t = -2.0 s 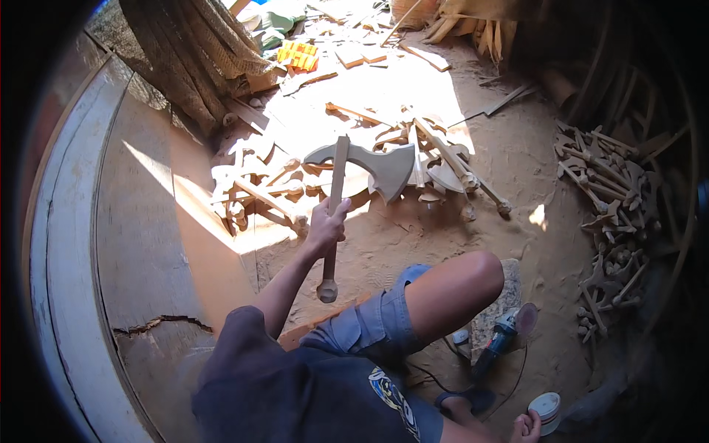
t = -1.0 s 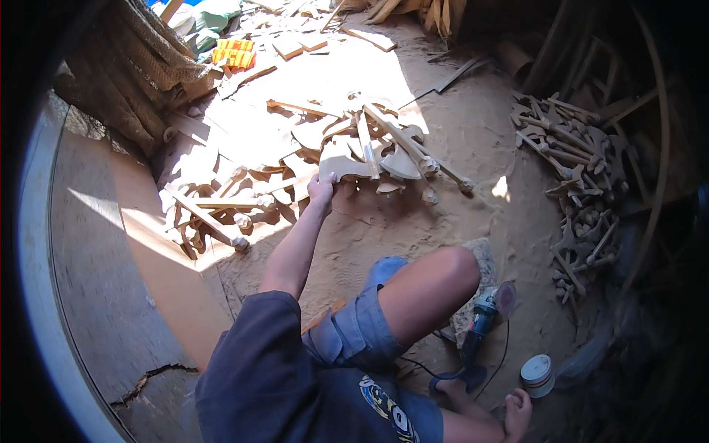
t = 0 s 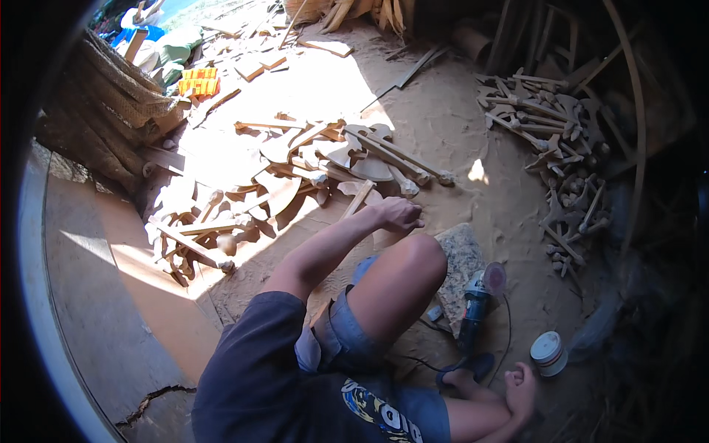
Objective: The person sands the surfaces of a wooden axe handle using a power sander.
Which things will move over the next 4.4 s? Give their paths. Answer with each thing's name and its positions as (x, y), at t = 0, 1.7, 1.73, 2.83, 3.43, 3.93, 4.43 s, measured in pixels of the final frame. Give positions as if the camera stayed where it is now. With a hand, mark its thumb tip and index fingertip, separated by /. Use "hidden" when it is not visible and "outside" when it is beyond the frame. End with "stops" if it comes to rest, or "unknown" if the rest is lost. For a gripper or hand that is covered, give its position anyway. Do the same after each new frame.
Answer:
wooden axe with broad blade: (361, 199) (371, 225) stops
wooden axe with curved head: hidden (328, 230) (332, 231) (319, 194) (389, 111) hidden hidden
left hand: (423, 225)/(412, 220) (313, 249)/(309, 244) (307, 247)/(303, 241) (314, 184)/(309, 182) (368, 115)/(370, 96) (444, 173)/(445, 164) (420, 168)/(418, 163)
right hand: (507, 376)/(517, 365) (507, 392)/(516, 381) (507, 394)/(516, 383) (460, 333)/(488, 323) (452, 319)/(470, 316) outside outside

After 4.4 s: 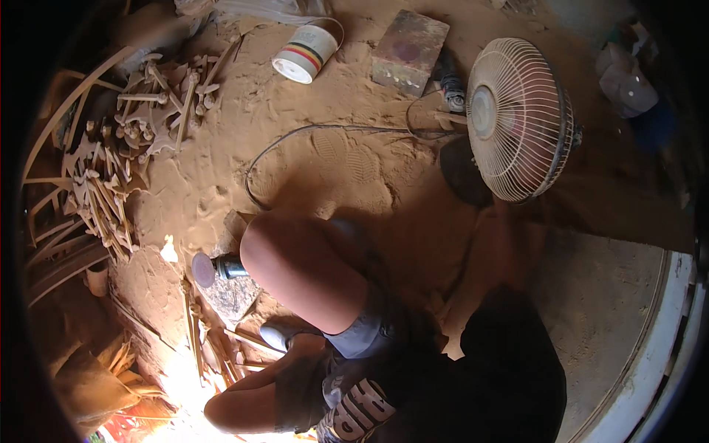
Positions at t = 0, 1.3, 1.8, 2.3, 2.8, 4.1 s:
wooden axe with curved head: hidden (156, 434) (118, 362) (149, 355) (149, 365) (218, 299)
teal power disc sander: (227, 267) (227, 267) (227, 267) (236, 269) (261, 238) (233, 252)
left hand: (181, 372)/(181, 370) (141, 424)/(152, 424) (116, 360)/(111, 355) (133, 327)/(123, 319) (123, 339)/(110, 331) (232, 280)/(234, 275)
right hand: (491, 189)/(489, 192) (396, 173)/(407, 162) (312, 196)/(333, 164) (238, 275)/(240, 248) (268, 269)/(262, 234) (216, 275)/(222, 244)

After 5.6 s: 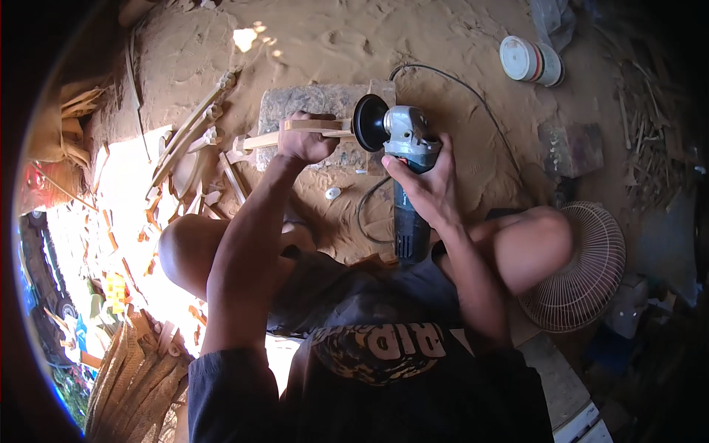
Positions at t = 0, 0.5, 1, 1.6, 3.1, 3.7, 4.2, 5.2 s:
wooden axe with curved head: (297, 136) (300, 132) (299, 133) (264, 128) (269, 166) (269, 162) (270, 162) (304, 151)
teal power disc sander: (409, 161) (413, 162) (414, 165) (487, 145) (402, 166) (405, 164) (400, 166) (509, 146)
left hand: (336, 134)/(337, 128) (337, 132)/(338, 127) (336, 134)/(334, 129) (304, 117)/(304, 111) (301, 146)/(300, 149) (302, 148)/(301, 150) (304, 147)/(303, 149) (318, 121)/(307, 125)
right hand: (388, 160)/(419, 139) (386, 163)/(419, 140) (390, 164)/(426, 143) (433, 132)/(487, 97) (384, 163)/(394, 103) (389, 167)/(398, 106) (385, 161)/(394, 103) (455, 123)/(495, 75)

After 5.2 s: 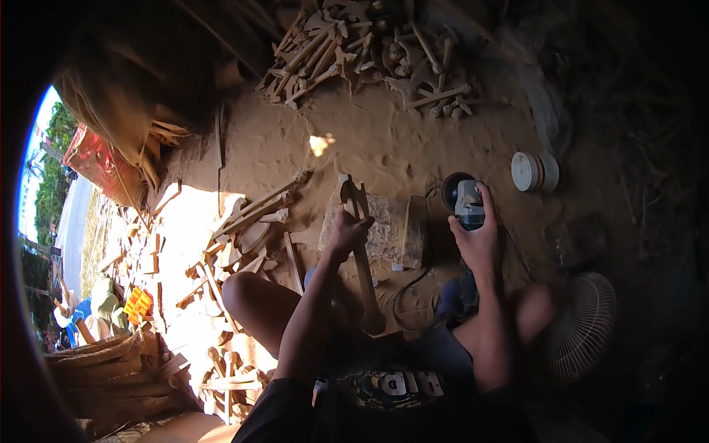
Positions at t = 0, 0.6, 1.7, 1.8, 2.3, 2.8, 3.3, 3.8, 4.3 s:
wooden axe with curved head: (358, 238) (373, 263) (372, 264) (373, 262) (316, 184) (356, 217) (316, 197) (320, 202) (324, 200)
teal power disc sander: (470, 216) (398, 241) (391, 242) (402, 242) (482, 218) (456, 229) (418, 247) (394, 260) (383, 248)
left hand: (370, 219)/(363, 220) (387, 269)/(386, 265) (385, 271)/(384, 261) (387, 270)/(383, 259) (318, 197)/(318, 180) (352, 201)/(355, 201) (322, 174)/(323, 186) (317, 178)/(318, 188) (321, 178)/(324, 189)
right hand: (455, 219)/(478, 184) (390, 251)/(400, 208) (384, 251)/(390, 209) (394, 252)/(402, 211) (461, 222)/(485, 184) (442, 236)/(462, 195) (408, 259)/(418, 217) (388, 275)/(389, 233) (381, 263)/(380, 221)

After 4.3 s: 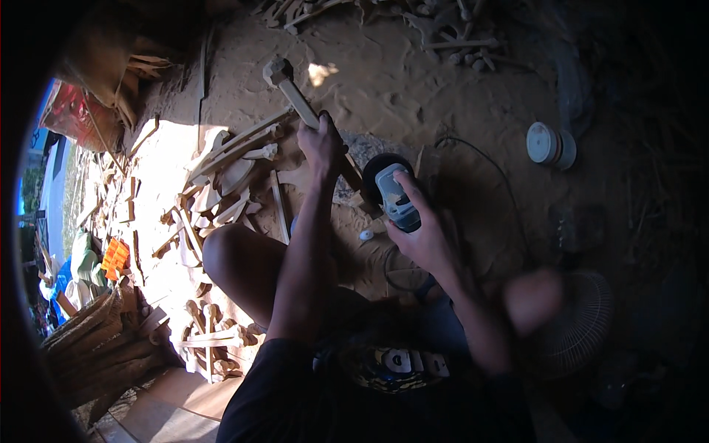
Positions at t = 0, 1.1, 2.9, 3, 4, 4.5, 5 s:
wooden axe with curved head: (326, 140) (327, 139) (343, 125) (345, 126) (356, 122) (380, 134) (373, 120)
teal power disc sander: (400, 209) (403, 206) (424, 185) (425, 185) (438, 176) (458, 201) (446, 207)
left hand: (325, 112)/(327, 126) (327, 112)/(327, 125) (331, 133)/(339, 108) (330, 133)/(338, 107) (337, 130)/(343, 109) (343, 121)/(351, 99) (367, 110)/(355, 74)
right hand: (395, 226)/(401, 175) (397, 225)/(403, 175) (407, 186)/(431, 139) (407, 185)/(431, 138) (420, 173)/(442, 131) (446, 189)/(472, 170) (433, 202)/(458, 182)

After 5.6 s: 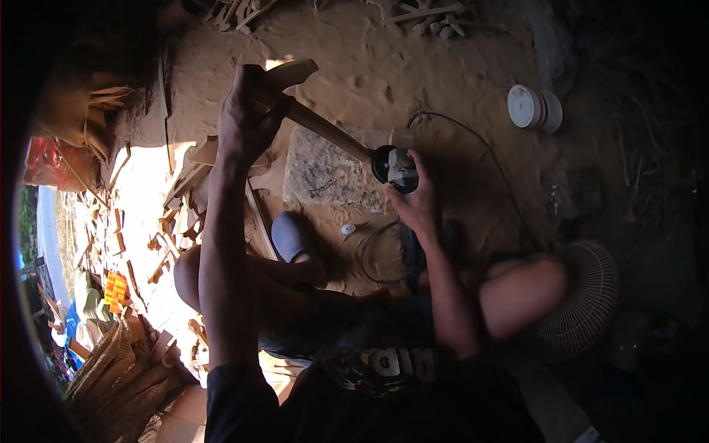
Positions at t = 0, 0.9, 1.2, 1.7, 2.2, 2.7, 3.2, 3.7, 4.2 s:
wooden axe with curved head: (310, 120) (316, 117) (316, 116) (303, 128) (291, 151) (289, 150) (288, 148) (294, 165) (301, 168)
teal power disc sander: (403, 184) (407, 184) (405, 184) (416, 188) (396, 187) (401, 188) (399, 185) (425, 180) (437, 184)
left hand: (289, 100)/(267, 78) (301, 105)/(281, 75) (304, 106)/(285, 74) (267, 113)/(252, 86) (241, 143)/(233, 133) (236, 137)/(231, 133) (245, 138)/(230, 137) (244, 163)/(235, 157) (285, 155)/(242, 164)
right hand: (389, 186)/(411, 153) (393, 186)/(414, 152) (392, 188)/(412, 154) (402, 188)/(424, 157) (384, 189)/(403, 153) (390, 199)/(405, 163) (388, 194)/(406, 158) (411, 183)/(434, 149) (420, 186)/(449, 150)

